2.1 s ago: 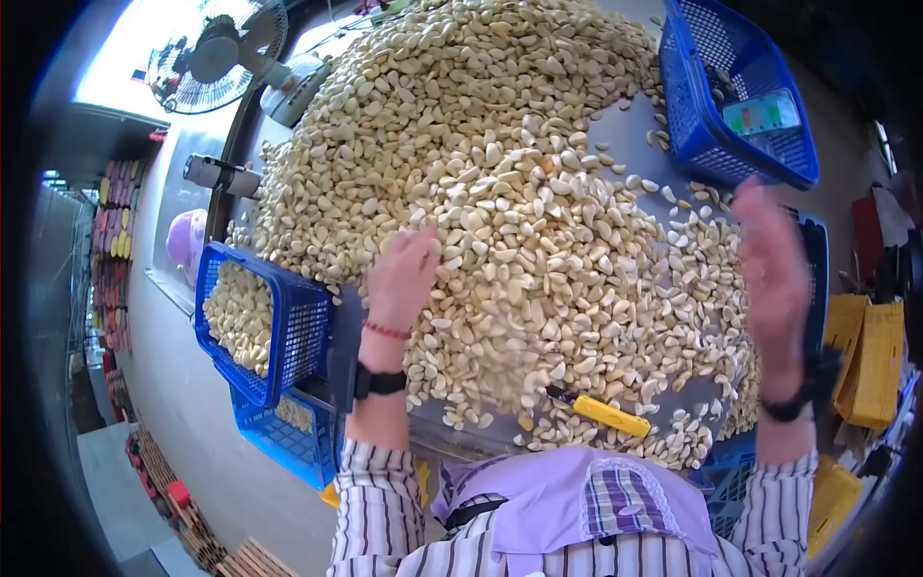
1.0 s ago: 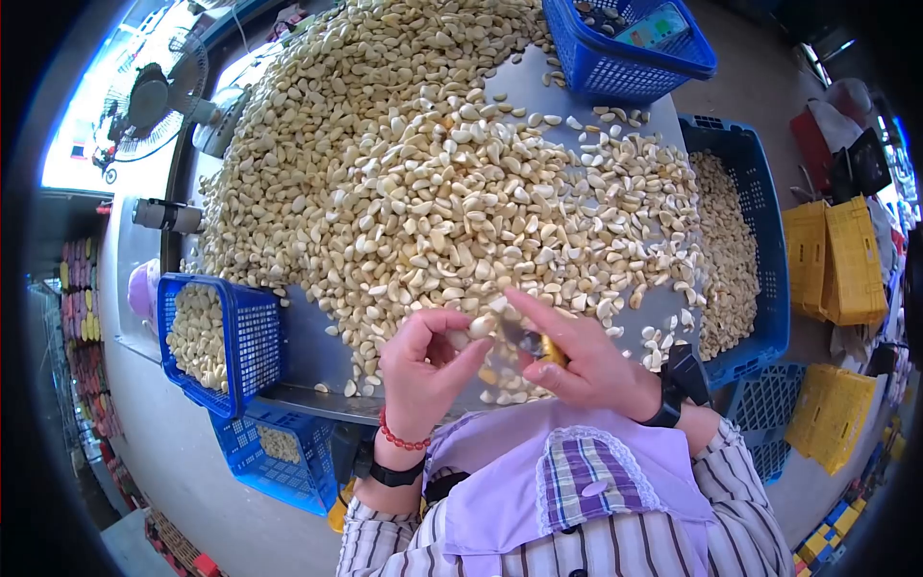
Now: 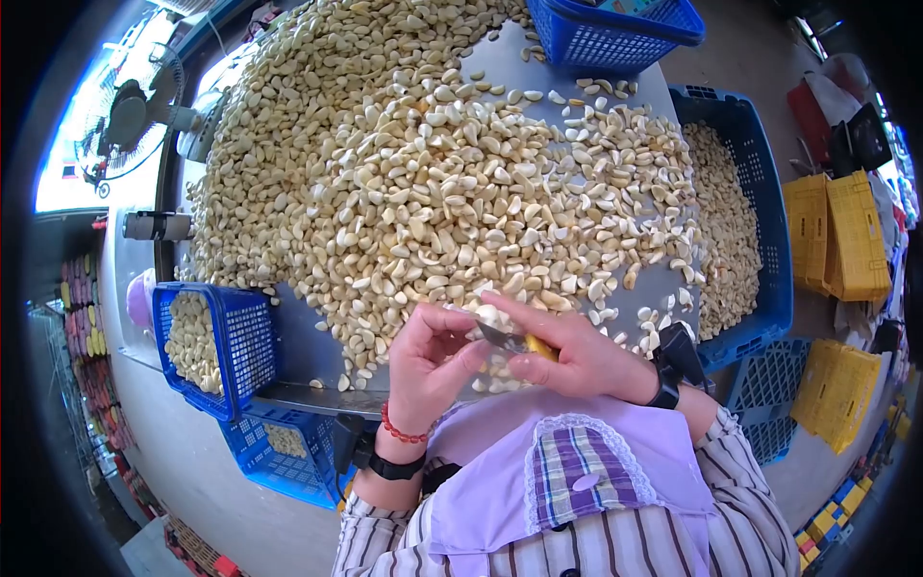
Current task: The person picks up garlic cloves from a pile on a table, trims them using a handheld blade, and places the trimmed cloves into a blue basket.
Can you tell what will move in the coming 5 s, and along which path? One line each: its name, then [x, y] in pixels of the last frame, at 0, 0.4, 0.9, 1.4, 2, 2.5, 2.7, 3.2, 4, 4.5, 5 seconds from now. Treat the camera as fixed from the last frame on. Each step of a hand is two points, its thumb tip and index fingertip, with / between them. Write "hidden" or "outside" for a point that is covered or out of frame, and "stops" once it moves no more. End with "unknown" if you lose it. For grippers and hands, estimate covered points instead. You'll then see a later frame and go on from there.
yellow utility knife: [538, 346] [572, 347] [566, 350] [572, 354] [675, 291] [616, 314] [609, 326] [697, 299] [726, 280] [669, 296] [661, 301]
garlic clove: [487, 316] [465, 327] [517, 342] [524, 352] hidden hidden hidden hidden hidden hidden hidden
garlic clove: hidden hidden hidden hidden [504, 287] [543, 289] [564, 313] hidden hidden hidden hidden
left hand: [484, 346]/[466, 322] [456, 335]/[447, 323] [515, 359]/[491, 344] [526, 368]/[506, 360] [520, 289]/[508, 285] [535, 304]/[526, 287] [555, 326]/[544, 310] [582, 295]/[586, 271] [610, 269]/[602, 246] [600, 281]/[593, 269] [606, 269]/[603, 268]
right hand: [516, 368]/[489, 295] [536, 312]/[512, 269] [539, 372]/[510, 305] [553, 376]/[512, 331] [660, 265]/[642, 234] [596, 325]/[578, 271] [586, 338]/[560, 283] [693, 259]/[671, 237] [733, 234]/[715, 216] [652, 290]/[644, 252] [636, 274]/[625, 245]

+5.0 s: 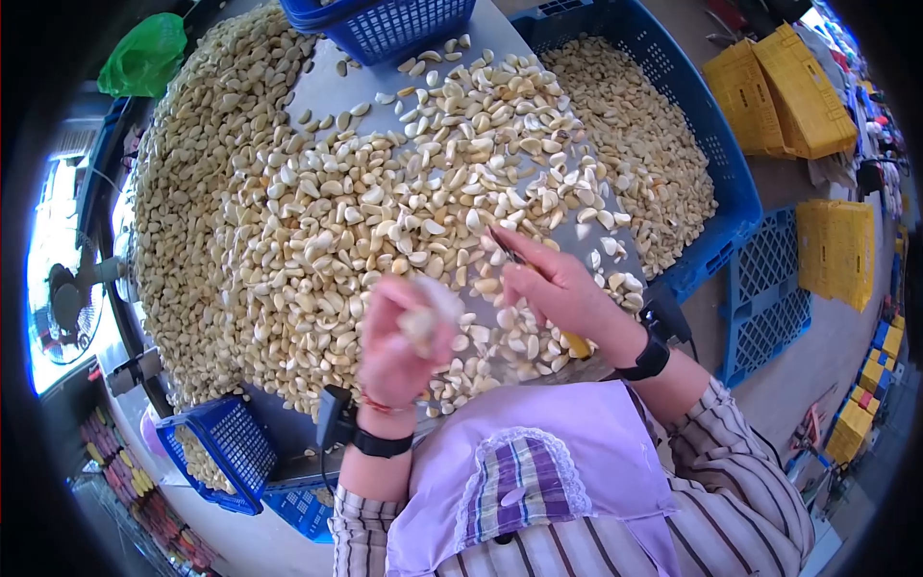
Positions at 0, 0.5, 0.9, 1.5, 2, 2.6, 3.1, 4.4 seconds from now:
yellow utility knife: [545, 296] [556, 195] [657, 188] [474, 283] [488, 278] [495, 265] [514, 283] [455, 269]
garlic clove: hidden hidden hidden [395, 254] [378, 273] [419, 231] hidden hidden
left hand: [416, 325]/[418, 321] [407, 233]/[407, 213] [396, 228]/[390, 203] [384, 264]/[398, 254] [348, 266]/[383, 251] [403, 240]/[407, 226] [307, 197]/[311, 205] [412, 262]/[392, 249]
right hand: [508, 272]/[496, 236] [554, 190]/[539, 160] [629, 140]/[642, 102] [443, 303]/[432, 234] [446, 288]/[436, 221] [459, 278]/[453, 211] [478, 243]/[461, 201] [422, 292]/[400, 214]

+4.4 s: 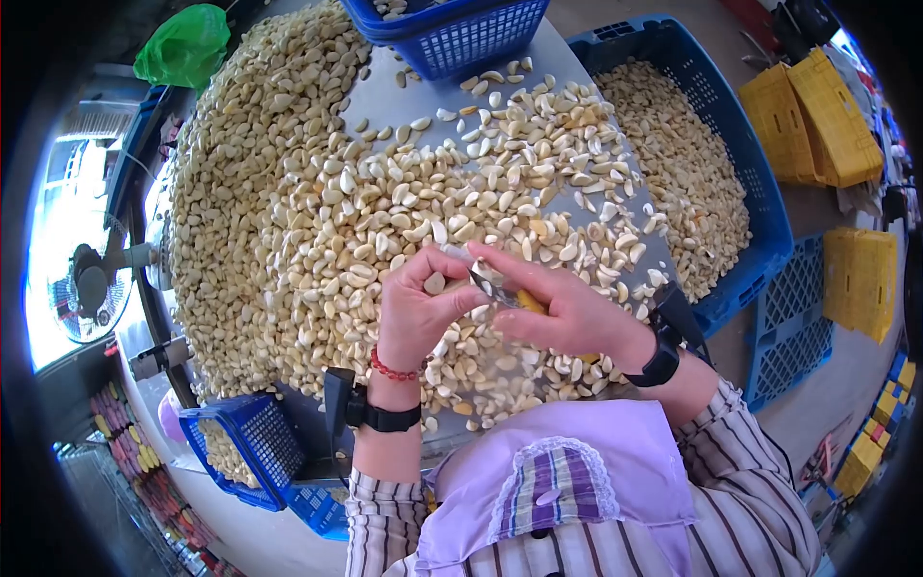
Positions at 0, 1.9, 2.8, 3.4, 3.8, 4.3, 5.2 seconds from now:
yellow utility knife: [529, 300] [575, 346] [588, 336] [544, 345] [530, 371] [599, 322] [564, 325]
garlic clove: hidden hidden [400, 370] [409, 333] [443, 393] [393, 295] [424, 292]
left hand: [484, 289]/[464, 274] [272, 401]/[270, 391] [408, 372]/[406, 362] [426, 330]/[420, 321] [442, 402]/[458, 376] [397, 293]/[412, 277] [466, 277]/[467, 266]
right hand: [498, 320]/[478, 243] [551, 310]/[532, 262] [568, 290]/[550, 262] [516, 334]/[506, 293] [505, 386]/[479, 337] [580, 281]/[563, 244] [536, 326]/[527, 266]

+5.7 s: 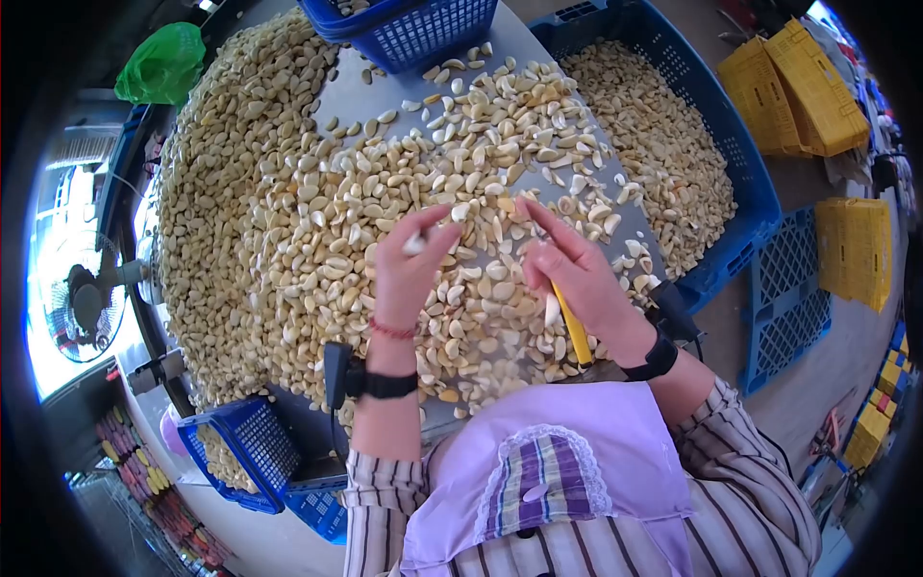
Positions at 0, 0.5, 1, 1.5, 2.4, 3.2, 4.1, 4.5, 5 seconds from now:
yellow utility knife: [560, 296] [537, 291] [551, 312] [585, 276] [566, 300] [556, 313] [519, 334] [591, 307] [540, 335]
garlic clove: [414, 244] [432, 267] hidden hidden hidden hidden hidden hidden hidden
garlic clove: [461, 212] [475, 244] [490, 273] hidden hidden hidden hidden hidden hidden
garlic clove: hidden hidden hidden hidden hidden [426, 255] [468, 306] hidden hidden
garlic clove: hidden hidden hidden hidden hidden hidden hidden [461, 278] [491, 323]
left hand: [435, 229]/[438, 216] [473, 258]/[465, 243] [483, 292]/[468, 269] [460, 250]/[451, 239] [453, 249]/[447, 237] [419, 261]/[422, 251] [457, 323]/[446, 313] [457, 282]/[456, 270] [487, 319]/[481, 305]
right hand: [532, 251]/[519, 213] [513, 303]/[507, 233] [522, 275]/[504, 230] [572, 222]/[555, 190] [541, 270]/[532, 225] [525, 283]/[505, 245] [492, 354]/[476, 280] [572, 261]/[557, 227] [519, 350]/[507, 271]

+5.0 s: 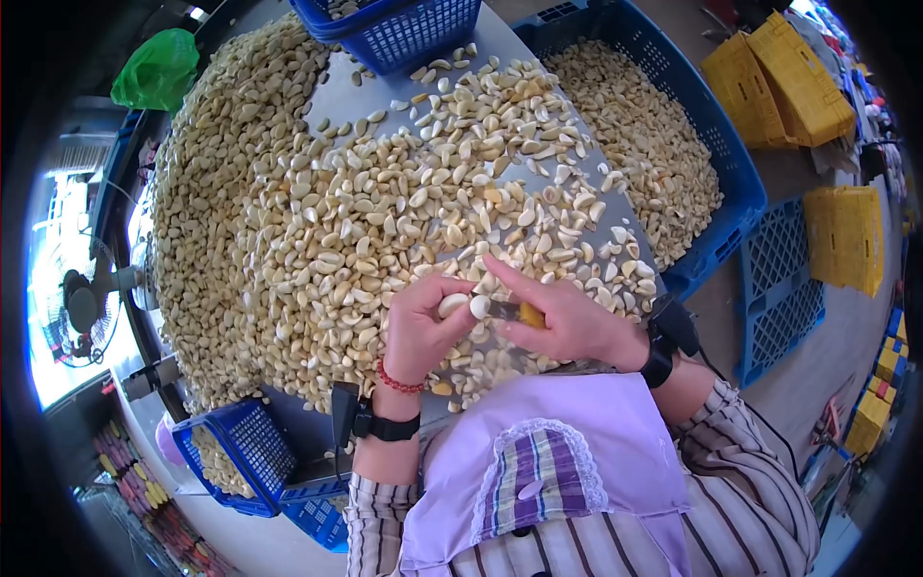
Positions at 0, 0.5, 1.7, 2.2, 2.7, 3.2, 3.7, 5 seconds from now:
yellow utility knife: [529, 314] [526, 318] [572, 304] [515, 367] [646, 256] [646, 255] [656, 251] hidden
left hand: [477, 302]/[470, 289] [472, 315]/[467, 307] [439, 352]/[433, 335] [459, 376]/[447, 366] [491, 275]/[488, 274] [523, 279]/[512, 270] [530, 263]/[513, 261] [351, 267]/[355, 243]
right hand: [509, 329]/[494, 253] [503, 339]/[478, 274] [539, 266]/[523, 233] [494, 375]/[454, 329] [634, 215]/[623, 169] [633, 209]/[622, 170] [649, 201]/[637, 166] [541, 322]/[517, 272]

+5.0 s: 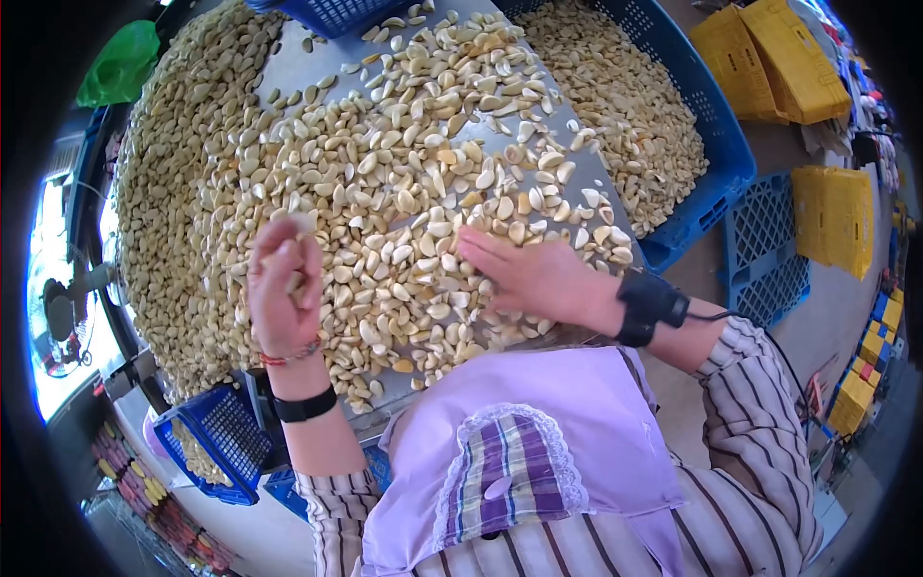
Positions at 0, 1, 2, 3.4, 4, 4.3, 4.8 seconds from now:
yellow utility knife: hidden hidden [430, 347] [462, 274] [449, 250] [474, 250] [380, 310]
garlic clove: [301, 224] [282, 268] [374, 340] hidden hidden hidden hidden
garlic clove: hidden hidden hidden hidden hidden [215, 296] [306, 300]
left hand: [286, 246]/[288, 220] [276, 284]/[277, 263] [368, 357]/[362, 346] [181, 456]/[175, 463] [390, 259]/[368, 225] [239, 299]/[230, 281] [307, 316]/[299, 298]
right hand: [501, 296]/[472, 240] [476, 344]/[432, 318] [413, 367]/[371, 305] [410, 224]/[387, 202] [440, 165]/[396, 183] [455, 176]/[420, 185] [366, 324]/[334, 271]

